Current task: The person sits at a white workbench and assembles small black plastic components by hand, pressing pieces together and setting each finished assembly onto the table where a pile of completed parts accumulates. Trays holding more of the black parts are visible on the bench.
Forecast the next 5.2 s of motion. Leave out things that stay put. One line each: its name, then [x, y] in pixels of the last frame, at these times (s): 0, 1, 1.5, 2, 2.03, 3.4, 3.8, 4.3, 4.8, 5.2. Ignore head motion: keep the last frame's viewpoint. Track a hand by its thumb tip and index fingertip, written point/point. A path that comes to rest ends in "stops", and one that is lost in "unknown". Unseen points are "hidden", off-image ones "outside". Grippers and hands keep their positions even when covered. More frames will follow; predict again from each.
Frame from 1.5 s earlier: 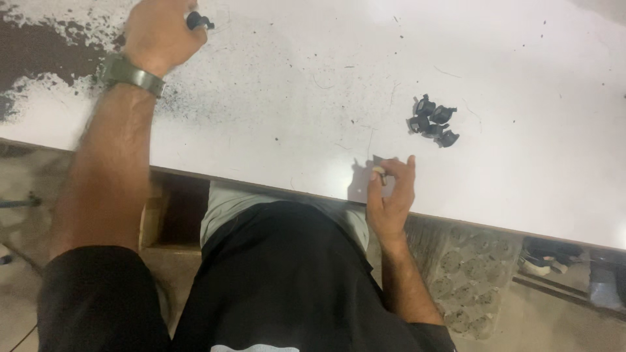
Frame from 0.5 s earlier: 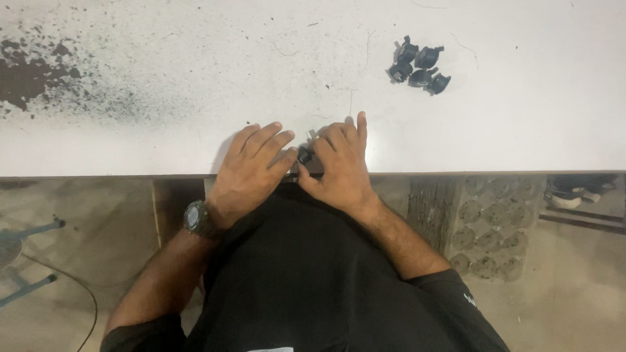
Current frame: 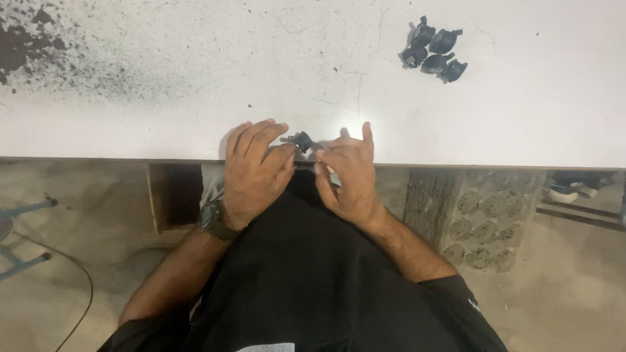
small blade with taped handle: [322, 156] [308, 158] [308, 157] [308, 157] [308, 157] [320, 121] [309, 128] [316, 130] [310, 159] [310, 161]
left hand: [291, 155]/[290, 149] [289, 150]/[288, 146] [289, 155]/[289, 154] [288, 150]/[287, 147] [288, 149]/[287, 146] [282, 148]/[280, 139] [287, 156]/[287, 148] [284, 152]/[284, 146] [289, 154]/[282, 153] [290, 155]/[284, 153]
right hand: [318, 164]/[318, 153] [308, 161]/[310, 158] [309, 162]/[310, 157] [309, 162]/[311, 158] [309, 162]/[311, 157] [306, 155]/[313, 131] [301, 161]/[306, 140] [305, 161]/[308, 140] [314, 162]/[314, 153] [310, 162]/[310, 155]

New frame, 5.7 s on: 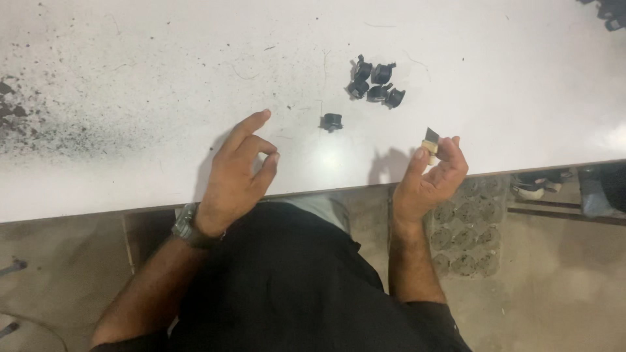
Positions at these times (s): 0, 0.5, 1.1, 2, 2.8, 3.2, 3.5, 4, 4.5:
small blade with taped handle: [430, 143] [355, 92] [333, 78] [192, 137] [199, 143] [202, 146] [205, 149] [220, 136] [284, 150]
left hand: [275, 158]/[272, 154] [314, 65]/[311, 64] [175, 256]/[176, 253] [108, 149]/[106, 158] [113, 127]/[66, 112] [121, 137]/[84, 123] [107, 125]/[83, 123] [96, 124]/[69, 118] [103, 128]/[71, 122]
right hand: [417, 149]/[437, 142] [356, 93]/[361, 84] [336, 85]/[337, 80] [203, 144]/[198, 133] [201, 142]/[211, 148] [201, 147]/[208, 147] [204, 152]/[214, 150] [219, 140]/[219, 133] [284, 150]/[287, 143]

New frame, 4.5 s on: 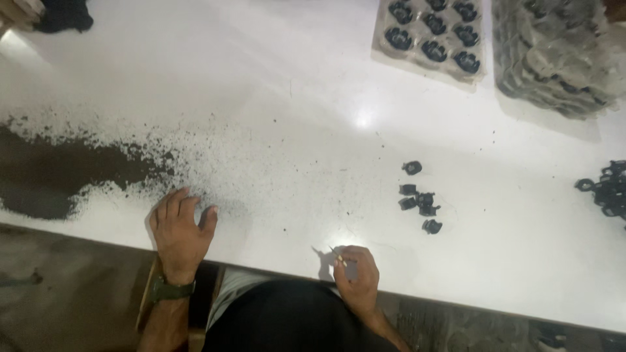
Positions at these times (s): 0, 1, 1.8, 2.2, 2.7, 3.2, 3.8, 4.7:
small black plastic part: hidden hidden hidden hidden hidden hidden [243, 112] [316, 252]
small blade with taped handle: [338, 257] [331, 248] [329, 249] [329, 249] [328, 249] [332, 248] [332, 253] [329, 243]
left hand: [213, 207]/[196, 198] [214, 208]/[198, 197] [215, 208]/[199, 196] [215, 206]/[196, 192] [215, 207]/[196, 189] [215, 207]/[199, 193] [250, 118]/[232, 88] [307, 258]/[313, 245]
right hand: [338, 257]/[343, 252] [332, 256]/[339, 246] [329, 256]/[335, 246] [329, 255]/[336, 246] [329, 256]/[335, 246] [331, 255]/[337, 245] [333, 257]/[339, 248] [317, 264]/[327, 251]

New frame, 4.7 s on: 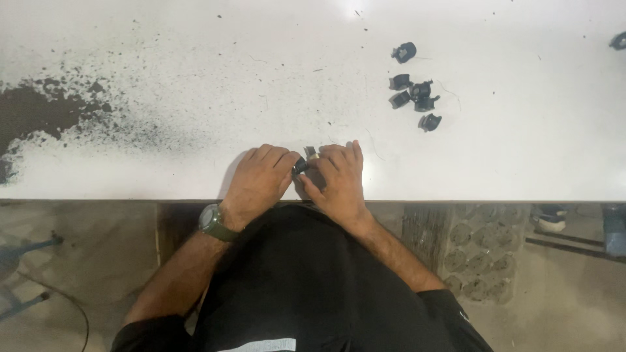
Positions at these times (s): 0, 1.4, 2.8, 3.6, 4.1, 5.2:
small blade with taped handle: [312, 154] [302, 180] [298, 183] [308, 145] [305, 149] [309, 154]
left hand: [291, 174]/[294, 160] [289, 173]/[288, 167] [285, 175]/[286, 167] [279, 159]/[279, 153] [275, 175]/[275, 160] [282, 176]/[278, 176]
right hand: [303, 178]/[311, 163] [303, 186]/[304, 176] [298, 185]/[295, 179] [294, 178]/[300, 155] [291, 175]/[298, 158] [300, 186]/[304, 166]

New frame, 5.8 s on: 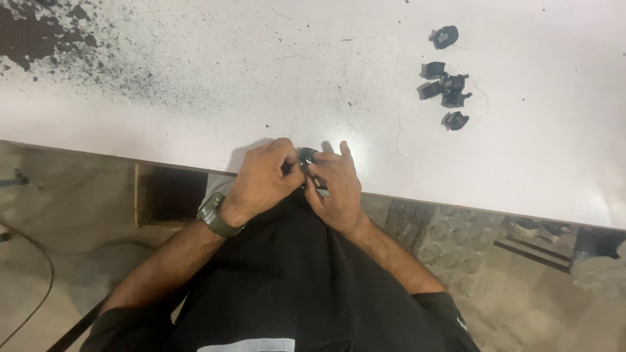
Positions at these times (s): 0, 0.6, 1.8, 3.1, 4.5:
small black plastic part: [306, 155] [328, 137] [418, 96] stops
small black plastic part: outside outside [301, 153] stops
small blade with taped handle: [309, 172] [325, 157] [317, 140] [306, 175] [320, 138]
left hand: [298, 166]/[289, 163] [309, 150]/[302, 146] [286, 161]/[298, 144] [294, 168]/[294, 164] [292, 153]/[288, 151]
right hand: [309, 176]/[313, 167] [329, 154]/[328, 145] [301, 166]/[310, 149] [304, 178]/[306, 168] [301, 169]/[310, 147]

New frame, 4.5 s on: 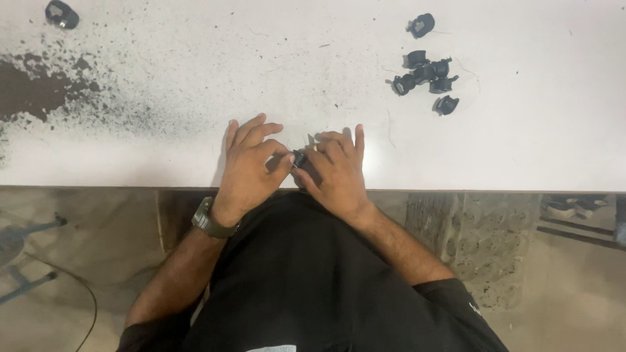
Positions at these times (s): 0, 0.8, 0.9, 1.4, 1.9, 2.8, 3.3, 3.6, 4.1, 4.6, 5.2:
small black plastic part: [298, 158] [293, 165] [292, 166] [292, 166] [293, 167] [294, 167] [298, 167] [296, 167] [305, 163] [309, 163] [310, 164]
small blade with taped handle: [313, 141] [307, 150] [307, 150] [306, 150] [305, 151] [305, 151] [309, 149] [310, 149] [323, 173] [312, 182] [317, 182]
left hand: [288, 159]/[284, 157] [275, 168]/[275, 167] [274, 169]/[274, 168] [273, 167]/[275, 165] [278, 167]/[278, 165] [281, 164]/[281, 163] [285, 167]/[283, 163] [283, 168]/[282, 169] [293, 171]/[289, 166] [297, 173]/[294, 168] [297, 174]/[294, 168]
right hand: [300, 174]/[304, 151] [295, 181]/[304, 163] [296, 182]/[305, 164] [296, 181]/[305, 165] [295, 182]/[304, 166] [298, 178]/[305, 166] [302, 182]/[309, 162] [302, 182]/[309, 163] [322, 176]/[322, 166] [312, 185]/[314, 176] [318, 184]/[321, 176]

